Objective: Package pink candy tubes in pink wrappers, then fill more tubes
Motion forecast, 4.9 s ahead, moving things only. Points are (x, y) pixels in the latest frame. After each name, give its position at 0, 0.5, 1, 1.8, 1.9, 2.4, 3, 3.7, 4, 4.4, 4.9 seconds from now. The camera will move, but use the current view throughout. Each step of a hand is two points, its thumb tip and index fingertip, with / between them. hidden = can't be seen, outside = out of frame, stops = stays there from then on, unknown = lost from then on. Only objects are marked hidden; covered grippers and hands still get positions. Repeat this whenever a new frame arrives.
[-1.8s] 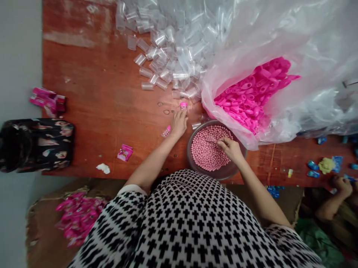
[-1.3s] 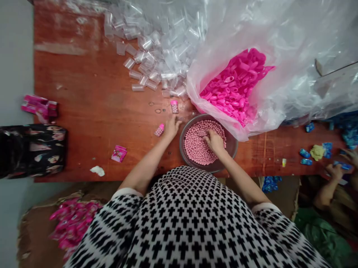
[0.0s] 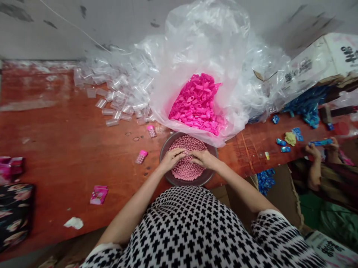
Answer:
clear plastic tube: (188, 153) (178, 148) (178, 142) (182, 158) (182, 158) (183, 154) (179, 151) (174, 159) (172, 162) (144, 153) (167, 157)
pink plastic cap: hidden hidden (209, 118) (187, 151) (188, 151) (186, 152) (184, 149) (185, 167) (176, 160) (150, 150) (172, 154)
left hand: (185, 154)/(188, 151) (179, 150)/(180, 145) (179, 144)/(180, 139) (182, 156)/(183, 152) (181, 157)/(184, 152) (183, 156)/(185, 149) (180, 153)/(182, 145) (180, 167)/(185, 162) (171, 161)/(175, 157) (147, 151)/(149, 148) (167, 158)/(170, 153)
right hand: (190, 161)/(187, 157) (198, 104)/(196, 103) (206, 115)/(207, 116) (198, 158)/(187, 159) (197, 159)/(186, 160) (188, 157)/(183, 150) (192, 154)/(186, 143) (178, 164)/(177, 161) (173, 146)/(165, 157) (188, 143)/(189, 145) (173, 153)/(169, 155)

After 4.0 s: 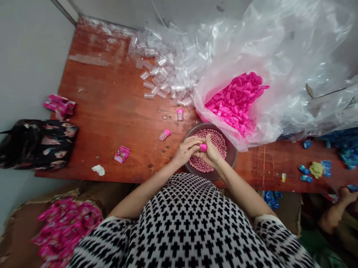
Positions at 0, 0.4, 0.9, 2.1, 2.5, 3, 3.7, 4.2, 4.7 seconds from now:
clear plastic tube: (200, 148) (172, 132) (196, 142) hidden (173, 129) stops
clear plastic tube: hidden hidden hidden hidden (202, 143) (211, 147) (208, 140) (209, 135) (221, 130)
pink plastic cap: (204, 147) (179, 131) (201, 141) hidden (175, 124) stops
pink plastic cap: hidden hidden hidden hidden hidden hidden hidden (237, 123) (247, 136)
left hand: (200, 147)/(203, 145) (177, 131)/(177, 129) (196, 143)/(198, 139) unknown
right hand: (207, 134)/(195, 141) (216, 136)/(213, 139) (205, 140)/(198, 141) (205, 142)/(207, 141) (204, 144)/(205, 138) (213, 154)/(211, 148) (241, 119)/(237, 119) (235, 122)/(235, 123) (247, 136)/(249, 137)

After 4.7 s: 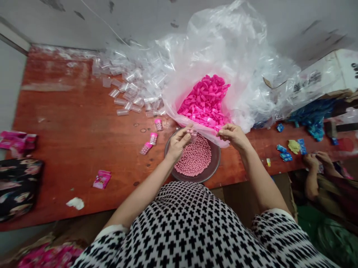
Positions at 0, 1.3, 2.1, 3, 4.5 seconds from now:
clear plastic tube: (191, 132) (190, 142) (180, 148) (185, 153) (186, 151)
pink plastic cap: (219, 132) (204, 137) (196, 152) (200, 149) (192, 149)
left hand: (191, 135)/(191, 132) (191, 146)/(192, 141) (182, 154)/(181, 147) (187, 158)/(187, 151) (184, 153)/(187, 145)
right hand: (218, 132)/(221, 133) (202, 145)/(202, 131) (194, 155)/(194, 153) (198, 148)/(193, 146) (200, 157)/(196, 145)

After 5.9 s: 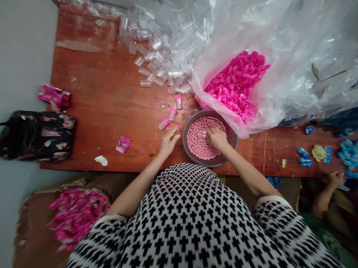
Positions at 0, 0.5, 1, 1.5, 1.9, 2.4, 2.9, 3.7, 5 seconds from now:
clear plastic tube: (206, 135) (199, 140) (208, 135) (203, 134) (203, 129) (210, 129) (208, 135) (206, 134) (170, 130)
pink plastic cap: hidden hidden hidden hidden (243, 107) (215, 123) (211, 131) (207, 127) (175, 130)
left hand: (179, 135)/(178, 128) (195, 141)/(197, 133) (211, 141)/(210, 133) (210, 137)/(208, 132) (210, 130)/(209, 126) (217, 132)/(218, 127) (215, 139)/(216, 139) (210, 134)/(208, 130) (172, 89)/(171, 85)
right hand: (208, 136)/(207, 134) (199, 146)/(197, 137) (215, 142)/(211, 136) (249, 113)/(245, 112) (246, 106)/(246, 104) (225, 132)/(220, 124) (217, 142)/(214, 132) (204, 140)/(211, 122) (183, 89)/(179, 89)

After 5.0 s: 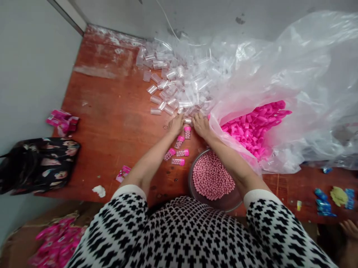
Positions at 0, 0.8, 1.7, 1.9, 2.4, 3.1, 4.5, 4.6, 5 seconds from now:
clear plastic tube: (180, 112) (186, 154) (203, 189) (202, 195) (172, 186) (181, 185) hidden hidden (212, 172)
clear plastic tube: (189, 120) (209, 156) (222, 189) (207, 189) (202, 188) (193, 186) hidden hidden (219, 170)
left hand: (184, 120)/(183, 115) (191, 159)/(188, 151) (214, 197)/(207, 185) (214, 200)/(205, 188) (180, 188)/(179, 179) (190, 196)/(182, 167) (214, 165)/(214, 164) (216, 167)/(215, 162) (212, 174)/(213, 169)
right hand: (195, 122)/(191, 120) (205, 168)/(206, 148) (224, 190)/(217, 180) (210, 188)/(204, 176) (197, 151)/(198, 146) (197, 197)/(199, 186) (210, 174)/(208, 168) (206, 173)/(206, 164) (211, 176)/(218, 162)

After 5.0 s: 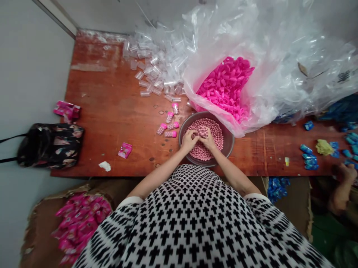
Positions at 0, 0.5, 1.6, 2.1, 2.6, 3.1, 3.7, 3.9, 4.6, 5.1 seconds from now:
pink plastic cap: hidden hidden (224, 102) (224, 108) (214, 118) (206, 143) (217, 126) (214, 127) (204, 125) (205, 124)
clear plastic tube: (196, 134) (196, 129) (200, 119) (206, 119) (203, 124) (197, 131) (201, 130) stops
left hand: (197, 135)/(197, 131) (201, 133)/(196, 126) (203, 123)/(203, 116) (206, 122)/(206, 116) (205, 128)/(204, 124) (203, 136)/(200, 128) (204, 135)/(202, 129) (205, 136)/(203, 128) (207, 136)/(207, 130) (205, 136)/(206, 130)
right hand: (197, 138)/(202, 127) (193, 133)/(198, 123) (222, 102)/(223, 100) (222, 109)/(223, 105) (213, 127)/(212, 123) (208, 144)/(208, 144) (211, 129)/(210, 127) (207, 129)/(207, 127) (210, 129)/(207, 124) (210, 129)/(208, 124)

